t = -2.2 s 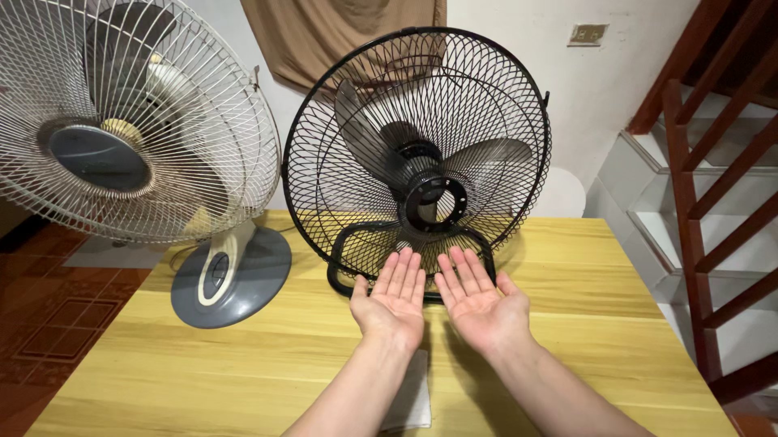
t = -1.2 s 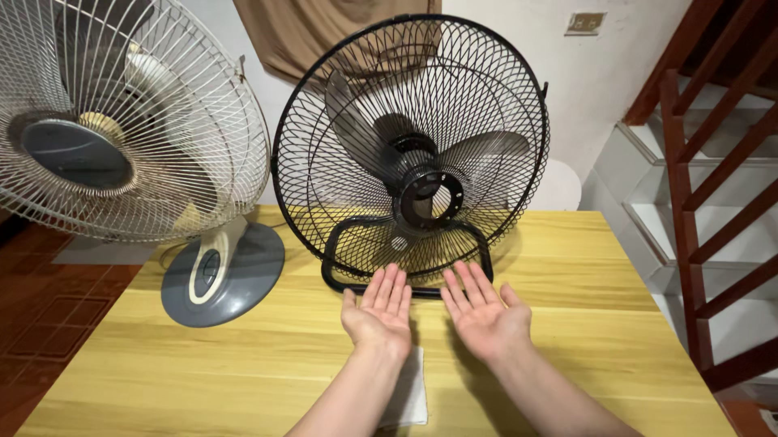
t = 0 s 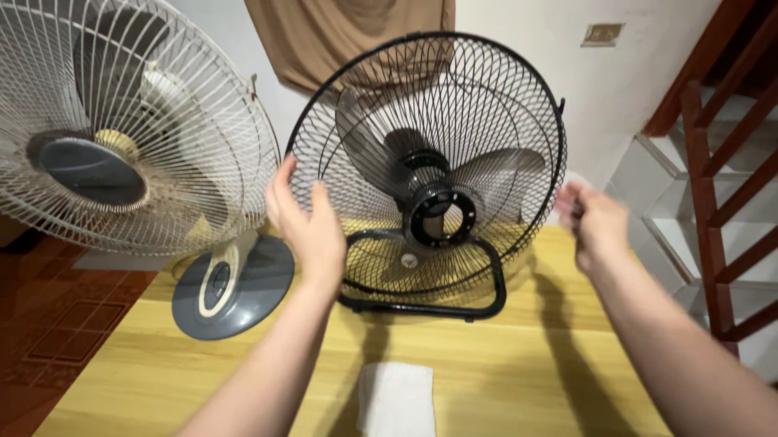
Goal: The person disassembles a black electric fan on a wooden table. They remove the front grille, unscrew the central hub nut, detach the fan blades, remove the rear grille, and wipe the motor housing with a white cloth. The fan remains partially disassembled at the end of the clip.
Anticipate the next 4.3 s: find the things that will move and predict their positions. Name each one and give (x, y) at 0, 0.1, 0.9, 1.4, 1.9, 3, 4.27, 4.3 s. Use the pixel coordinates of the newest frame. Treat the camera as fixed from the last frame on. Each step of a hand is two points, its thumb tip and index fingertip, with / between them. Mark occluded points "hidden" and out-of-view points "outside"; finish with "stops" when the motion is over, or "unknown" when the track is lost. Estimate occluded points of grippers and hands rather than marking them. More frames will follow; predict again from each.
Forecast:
left hand: (318, 189)/(293, 168) (328, 140)/(297, 110) (475, 131)/(471, 33) (472, 130)/(467, 35) (466, 277)/(451, 236) (460, 278)/(478, 276) (358, 278)/(373, 274) (357, 277)/(372, 273)
right hand: (585, 190)/(569, 187) (599, 155)/(584, 154) (561, 112)/(561, 102) (568, 137)/(566, 132) (546, 238)/(536, 245) (517, 240)/(506, 241) (450, 281)/(437, 290) (451, 281)/(438, 290)

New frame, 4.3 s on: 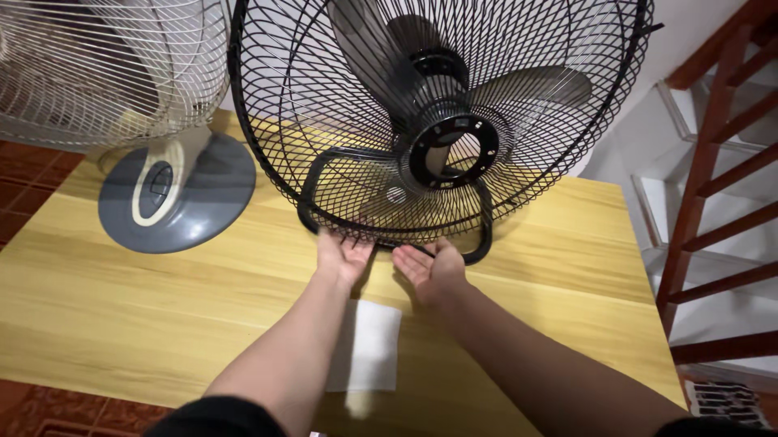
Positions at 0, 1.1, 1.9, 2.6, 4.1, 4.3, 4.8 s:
black wire front fan grille: (452, 143) (452, 143) (452, 143) (452, 143) (447, 166) stops
left hand: (331, 218)/(350, 214) (210, 77)/(228, 100) (218, 53)/(234, 66) (223, 50)/(216, 55) (277, 137)/(225, 135) (280, 134)/(230, 136) (283, 133)/(231, 133)
right hand: (442, 240)/(424, 246) (331, 139)/(323, 126) (331, 144)/(324, 133) (333, 160)/(327, 147) (597, 163)/(598, 161) (602, 156)/(580, 156) (607, 161)/(588, 159)

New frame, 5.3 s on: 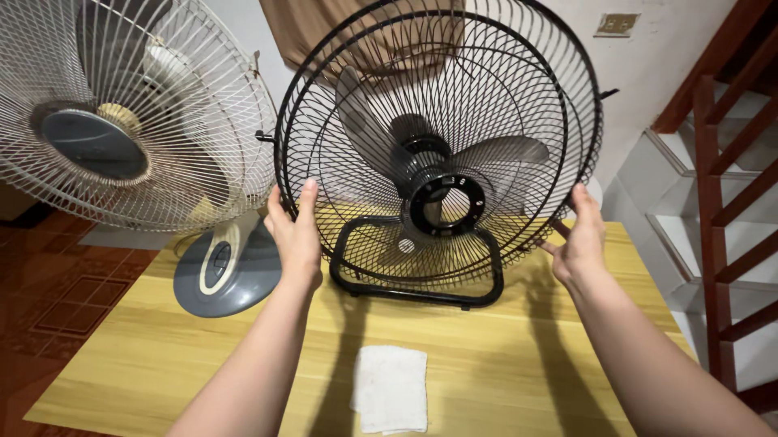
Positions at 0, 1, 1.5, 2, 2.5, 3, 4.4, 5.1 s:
black wire front fan grille: (446, 198) (609, 333) (624, 374) (636, 374) (614, 371) (604, 373) (551, 350) (551, 350)
left hand: (312, 186)/(278, 187) (393, 268)/(404, 255) (445, 270)/(471, 268) (487, 309)/(497, 288) (482, 324)/(486, 302) (480, 331)/(473, 309) (403, 180)/(395, 177) (394, 172)/(396, 172)
right hand: (581, 188)/(575, 187) outside/(760, 321) outside outside (773, 432)/(750, 411) (767, 425)/(753, 417) (412, 194)/(427, 166) (417, 197)/(423, 179)

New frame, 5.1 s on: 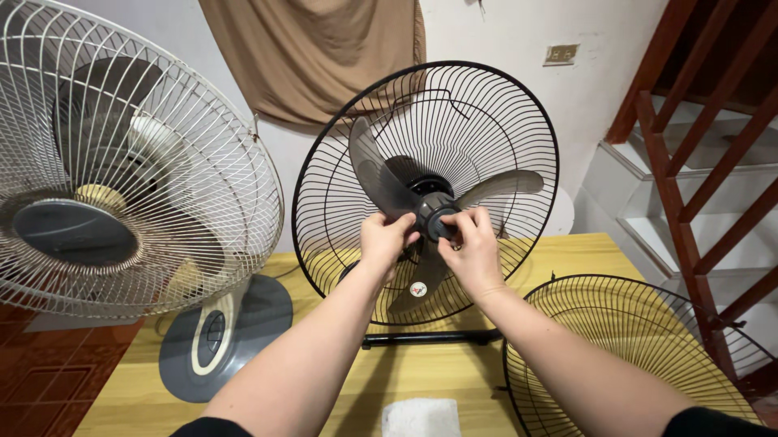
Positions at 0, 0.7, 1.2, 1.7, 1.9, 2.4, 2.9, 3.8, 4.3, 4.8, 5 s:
right hand: (442, 239)/(447, 221) (447, 244)/(455, 211) (444, 237)/(454, 219) (439, 224)/(465, 233) (443, 244)/(440, 209) (439, 233)/(451, 221) (430, 227)/(474, 212) (439, 235)/(460, 226) (434, 249)/(458, 217) (452, 223)/(459, 235) (458, 219)/(447, 240)

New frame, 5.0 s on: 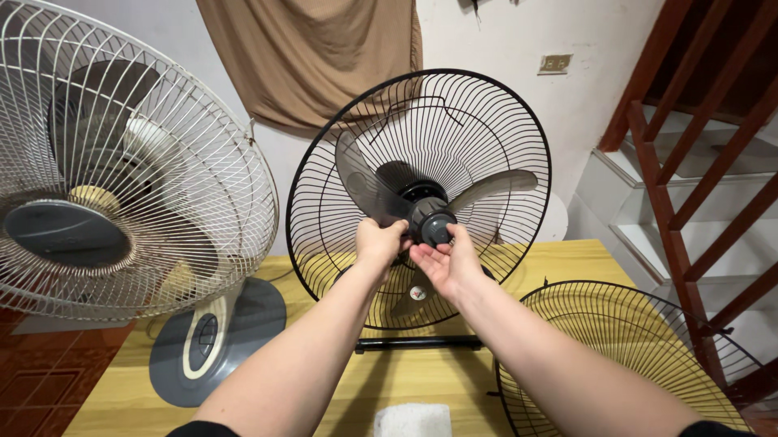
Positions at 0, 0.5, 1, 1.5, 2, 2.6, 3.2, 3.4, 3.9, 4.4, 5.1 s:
left hand: (405, 222)/(404, 222) (406, 221)/(404, 222) (405, 221)/(404, 222) (405, 221)/(404, 220) (406, 220)/(405, 222) (407, 221)/(406, 222) (408, 219)/(405, 221) (408, 219)/(406, 221) (409, 219)/(406, 222) (407, 220)/(404, 220) (430, 236)/(417, 229)
right hand: (450, 224)/(439, 244) (439, 247)/(439, 212) (435, 242)/(448, 228) (446, 222)/(443, 244) (462, 215)/(453, 237) (431, 234)/(452, 227) (461, 216)/(443, 249) (426, 234)/(465, 226) (435, 240)/(451, 225) (447, 220)/(443, 238) (438, 237)/(458, 216)

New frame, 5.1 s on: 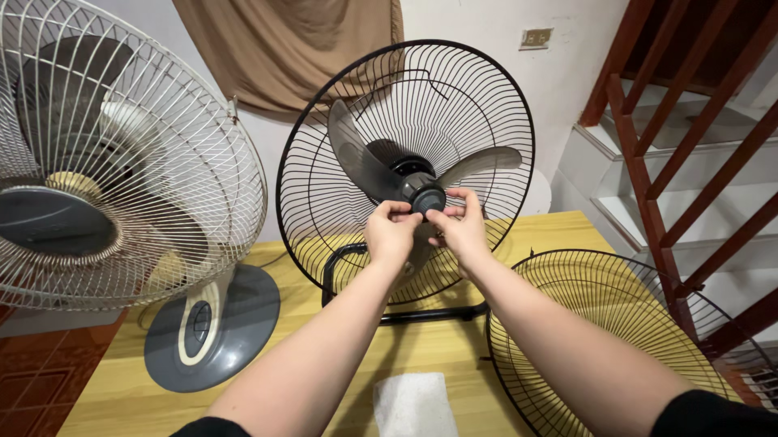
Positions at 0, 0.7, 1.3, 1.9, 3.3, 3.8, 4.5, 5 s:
round dark gray hub nut: (428, 203) (426, 203) (429, 203) (430, 202) (458, 250) (457, 308) (446, 334) (442, 337)
left hand: (421, 214)/(408, 208) (419, 212)/(409, 205) (411, 206)/(395, 199) (408, 196)/(399, 192) (438, 243)/(440, 241) (441, 303)/(440, 300) (427, 333)/(431, 326) (428, 339)/(427, 331)
right hand: (429, 214)/(448, 194) (433, 208)/(442, 202) (443, 198)/(440, 215) (425, 210)/(447, 206) (471, 258)/(454, 247) (475, 301)/(467, 299) (456, 320)/(449, 328) (452, 322)/(448, 329)

